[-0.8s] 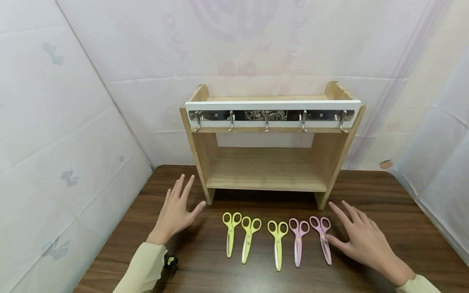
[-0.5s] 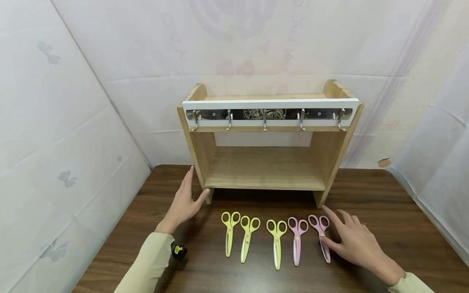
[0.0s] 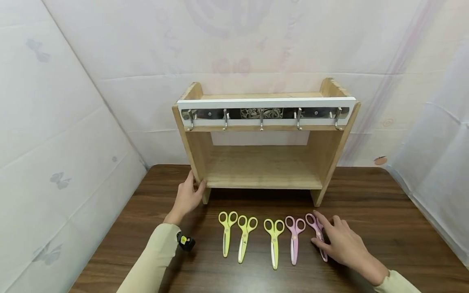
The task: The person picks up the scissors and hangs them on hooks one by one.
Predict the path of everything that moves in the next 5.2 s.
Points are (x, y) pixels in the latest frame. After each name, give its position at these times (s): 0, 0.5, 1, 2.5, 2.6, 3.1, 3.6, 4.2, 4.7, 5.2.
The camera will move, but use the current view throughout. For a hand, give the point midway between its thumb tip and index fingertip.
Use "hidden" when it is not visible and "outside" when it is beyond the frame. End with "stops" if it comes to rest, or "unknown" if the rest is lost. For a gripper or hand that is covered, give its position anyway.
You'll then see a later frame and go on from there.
pink scissors: (318, 231) (321, 229) (323, 227) (340, 175) (340, 170) (340, 152) (337, 146) (334, 146) (330, 145) (328, 145)
right hand: (307, 228) (313, 229) (322, 230) (338, 181) (337, 175) (337, 159) (334, 153) (330, 153) (325, 157) (321, 165)

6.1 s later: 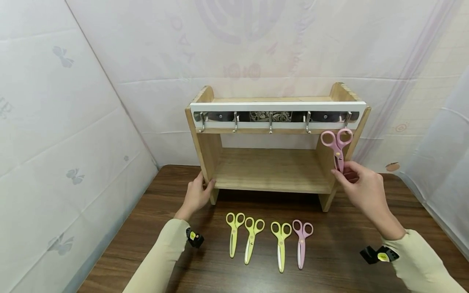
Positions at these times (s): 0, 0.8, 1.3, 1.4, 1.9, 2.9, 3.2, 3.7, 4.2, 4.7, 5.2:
pink scissors: (302, 239) (302, 239) (302, 239) (302, 239) (302, 239) (304, 239) (302, 239) (304, 239) (305, 236) (306, 235) (308, 221)
right hand: (330, 171) (329, 192) (309, 217) (305, 221) (293, 238) (294, 242) (302, 240) (310, 246) (313, 243) (313, 242) (316, 227)

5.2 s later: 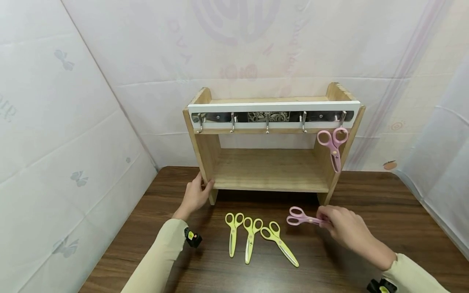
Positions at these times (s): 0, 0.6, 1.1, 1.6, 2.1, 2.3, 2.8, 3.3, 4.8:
pink scissors: (306, 219) (312, 179) (312, 155) (309, 151) (306, 150) (304, 150) (300, 149) stops
right hand: (314, 225) (319, 187) (316, 166) (312, 163) (308, 165) (305, 165) (299, 167) (297, 167) (279, 224)

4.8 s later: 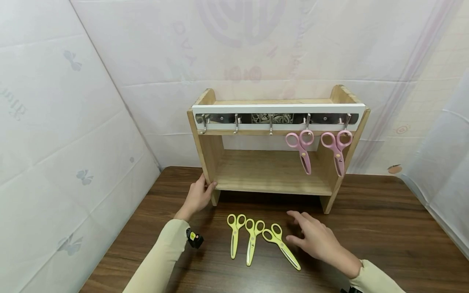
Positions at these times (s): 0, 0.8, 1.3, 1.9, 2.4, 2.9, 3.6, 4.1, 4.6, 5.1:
yellow scissors: (280, 243) (280, 242) (281, 241) (282, 239) (283, 234) (285, 232) (281, 189) (276, 158) (273, 153) (271, 152)
right hand: (281, 226) (279, 249) (281, 251) (282, 247) (285, 244) (287, 239) (284, 195) (277, 167) (272, 164) (269, 165)

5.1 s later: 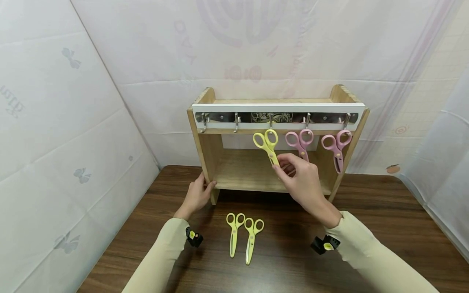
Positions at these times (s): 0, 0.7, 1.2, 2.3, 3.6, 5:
yellow scissors: (252, 236) (252, 236) (252, 236) (252, 236) (252, 237) (261, 231)
right hand: (269, 164) (264, 166) (264, 166) (249, 227) (242, 246) (268, 237)

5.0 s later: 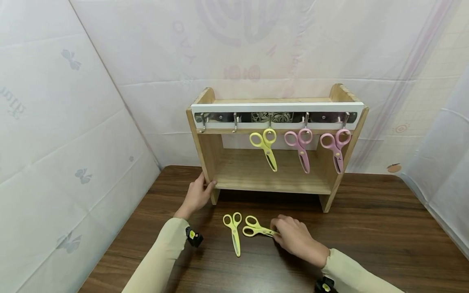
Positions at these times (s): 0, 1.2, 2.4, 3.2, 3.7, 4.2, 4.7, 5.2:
yellow scissors: (261, 230) (258, 206) (238, 149) (239, 151) (237, 149) stops
right hand: (268, 237) (267, 212) (240, 163) (241, 166) (240, 167) (236, 167) (236, 167) (237, 178)

